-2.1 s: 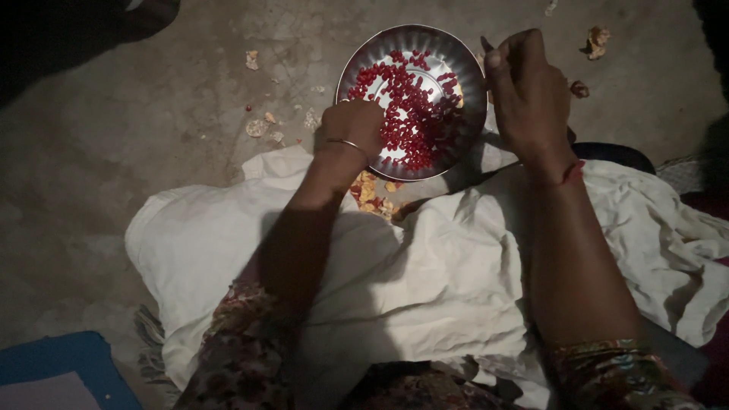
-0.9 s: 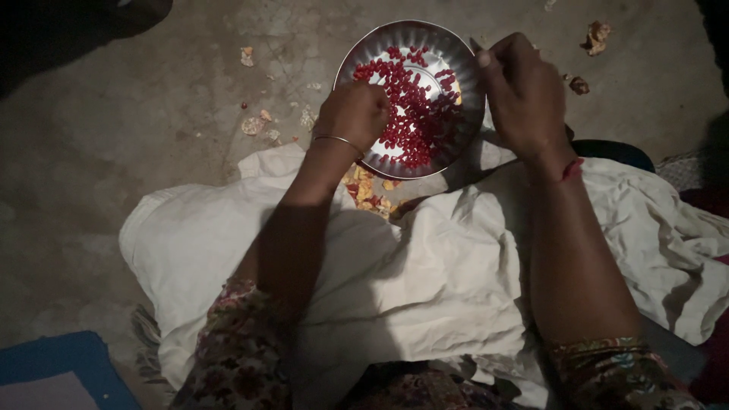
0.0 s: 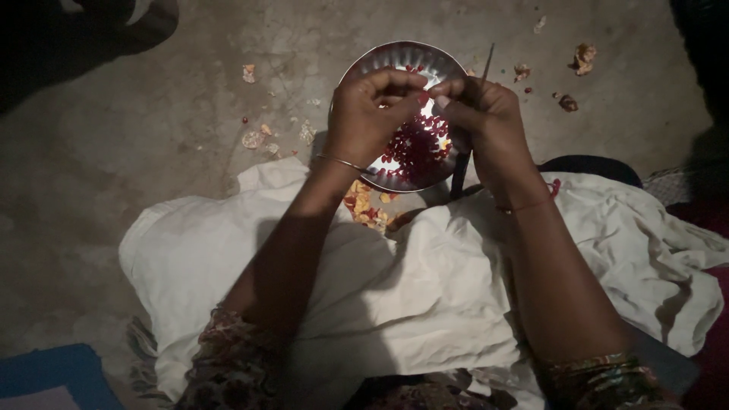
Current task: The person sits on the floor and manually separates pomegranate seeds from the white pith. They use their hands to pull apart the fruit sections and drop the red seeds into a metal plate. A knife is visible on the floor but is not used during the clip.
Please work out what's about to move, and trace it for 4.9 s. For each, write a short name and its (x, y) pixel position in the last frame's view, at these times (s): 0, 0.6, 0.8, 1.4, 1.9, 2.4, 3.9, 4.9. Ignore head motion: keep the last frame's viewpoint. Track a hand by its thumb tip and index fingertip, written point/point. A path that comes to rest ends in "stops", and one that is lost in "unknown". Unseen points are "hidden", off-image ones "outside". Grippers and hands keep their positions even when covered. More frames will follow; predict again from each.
small knife with dark handle: (473, 123) (477, 107) (470, 108) (473, 117) (479, 118) (483, 119) (463, 112) (474, 120)
left hand: (422, 100)/(422, 82) (417, 105)/(425, 91) (411, 109)/(418, 97) (411, 106)/(423, 93) (413, 105)/(425, 102) (413, 105)/(425, 104) (414, 99)/(421, 98) (414, 93)/(424, 106)
right hand: (443, 96)/(440, 96) (436, 106)/(458, 99) (426, 109)/(446, 105) (425, 112)/(448, 113) (425, 109)/(453, 112) (427, 106)/(456, 119) stops

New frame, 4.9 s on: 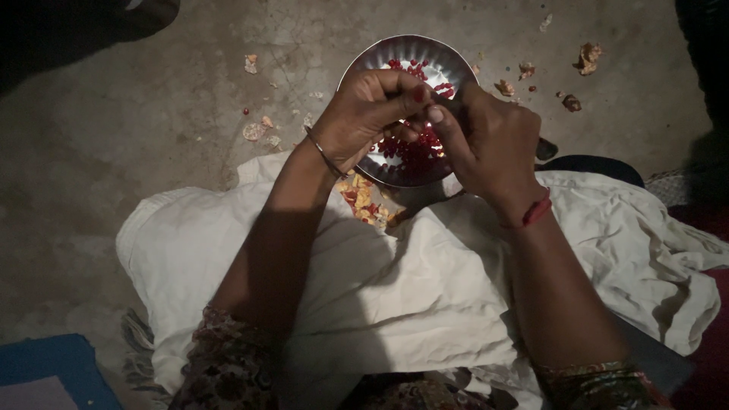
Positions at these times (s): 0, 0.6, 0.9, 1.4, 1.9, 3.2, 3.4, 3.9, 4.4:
small knife with dark handle: (481, 120) (483, 122) (487, 126) (477, 138) (484, 142) (482, 132) (487, 132) (483, 122) (615, 56)
small pomegranate seed piece: (429, 97) (429, 98) (432, 99) (417, 114) (417, 106) (426, 106) (427, 102) (420, 95) hidden
left hand: (421, 91)/(430, 104) (424, 94)/(431, 98) (426, 95)/(435, 103) (407, 111)/(417, 112) (407, 106)/(419, 112) (413, 106)/(426, 107) (417, 101)/(429, 116) (408, 96)/(421, 108) (373, 99)/(381, 85)
right hand: (431, 108)/(463, 123) (428, 109)/(464, 127) (430, 111)/(468, 133) (423, 118)/(449, 134) (421, 114)/(445, 140) (426, 111)/(449, 124) (428, 109)/(451, 131) (431, 119)/(461, 127) (654, 28)/(600, 71)

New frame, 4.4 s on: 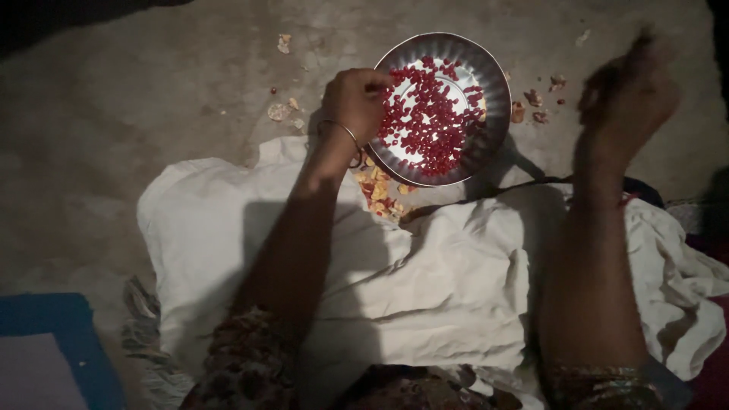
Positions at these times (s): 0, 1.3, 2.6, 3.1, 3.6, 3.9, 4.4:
small knife with dark handle: (621, 74) (602, 119) (595, 120) (573, 113) (525, 99) (528, 107) (535, 121)
small pomegranate seed piece: hidden hidden hidden (454, 86) (482, 92) (481, 96) (489, 96)
left hand: (381, 93)/(390, 79) (443, 127)/(444, 128) (453, 135)/(461, 117) (446, 83)/(450, 75) (465, 95)/(478, 77) (472, 101)/(485, 79) (475, 99)/(482, 81)
right hand: (661, 50)/(604, 88) (679, 38)/(624, 80) (673, 34)/(608, 84) (615, 41)/(573, 86) (494, 84)/(514, 112) (488, 93)/(500, 114) (496, 90)/(506, 99)

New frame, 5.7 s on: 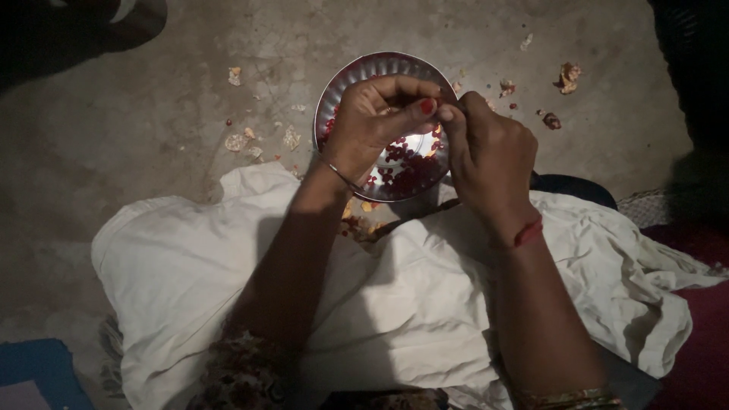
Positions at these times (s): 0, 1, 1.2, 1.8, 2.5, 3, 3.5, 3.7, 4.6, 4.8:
small knife with dark handle: (478, 128) (488, 132) (490, 133) (488, 141) (486, 152) (479, 139) (474, 143) (471, 143) (598, 78) (584, 84)
left hand: (429, 104)/(436, 91) (436, 105)/(448, 95) (436, 107)/(449, 101) (448, 107)/(452, 94) (438, 112)/(446, 108) (433, 117)/(439, 98) (429, 105)/(441, 100) (430, 108)/(442, 94) (366, 118)/(375, 109) (354, 127)/(370, 109)
right hand: (444, 104)/(458, 124) (449, 105)/(448, 118) (449, 107)/(446, 117) (461, 104)/(439, 138) (521, 87)/(496, 156) (428, 120)/(446, 84) (443, 111)/(450, 101) (438, 114)/(446, 109) (566, 80)/(584, 58) (550, 107)/(566, 81)

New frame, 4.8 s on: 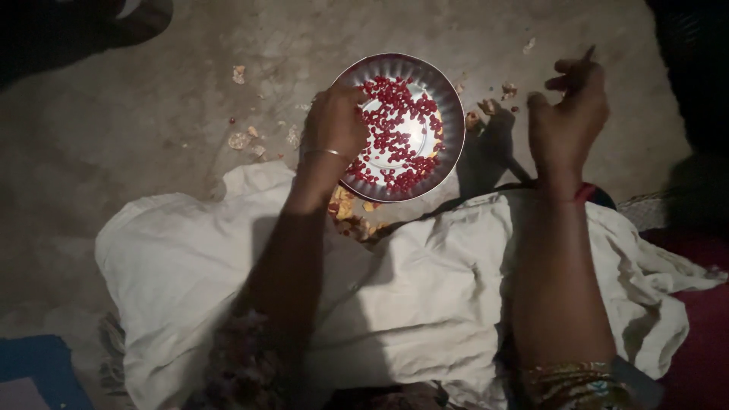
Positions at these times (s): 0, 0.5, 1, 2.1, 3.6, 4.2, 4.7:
small knife with dark handle: (579, 73) (579, 76) (563, 76) (481, 119) (485, 133) (486, 114) (502, 139)
left hand: (352, 115)/(368, 97) (399, 112)/(419, 105) (407, 110)/(404, 100) (441, 94)/(439, 87) (433, 104)/(429, 101) (400, 77)/(397, 77) (284, 94)/(267, 89)
right hand: (545, 95)/(561, 69) (547, 86)/(554, 66) (530, 83)/(541, 63) (452, 96)/(449, 94) (449, 109)/(448, 97) (450, 103)/(449, 94) (484, 99)/(480, 90)

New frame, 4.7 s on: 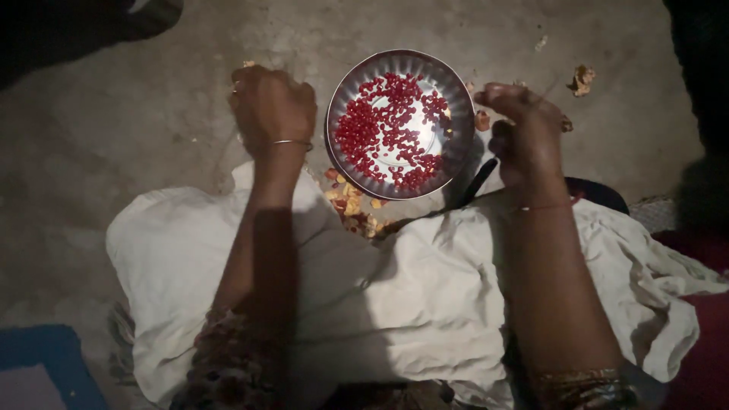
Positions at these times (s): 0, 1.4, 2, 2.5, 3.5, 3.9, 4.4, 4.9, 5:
small knife with dark handle: (513, 139) (526, 131) (528, 132) (507, 117) (495, 127) (485, 142) (505, 118) (516, 110) (517, 110)
left hand: (293, 91)/(277, 86) (398, 77)/(408, 64) (410, 84)/(408, 75) (438, 84)/(437, 97) (439, 109)/(438, 114) (398, 92)/(397, 100) (323, 81)/(309, 81) (412, 77)/(417, 64) (412, 75)/(417, 64)
right hand: (495, 98)/(491, 89) (510, 86)/(508, 82) (510, 86)/(506, 83) (467, 97)/(469, 78) (449, 109)/(449, 100) (444, 116)/(445, 108) (473, 116)/(467, 107) (477, 99)/(476, 99) (478, 100)/(475, 99)

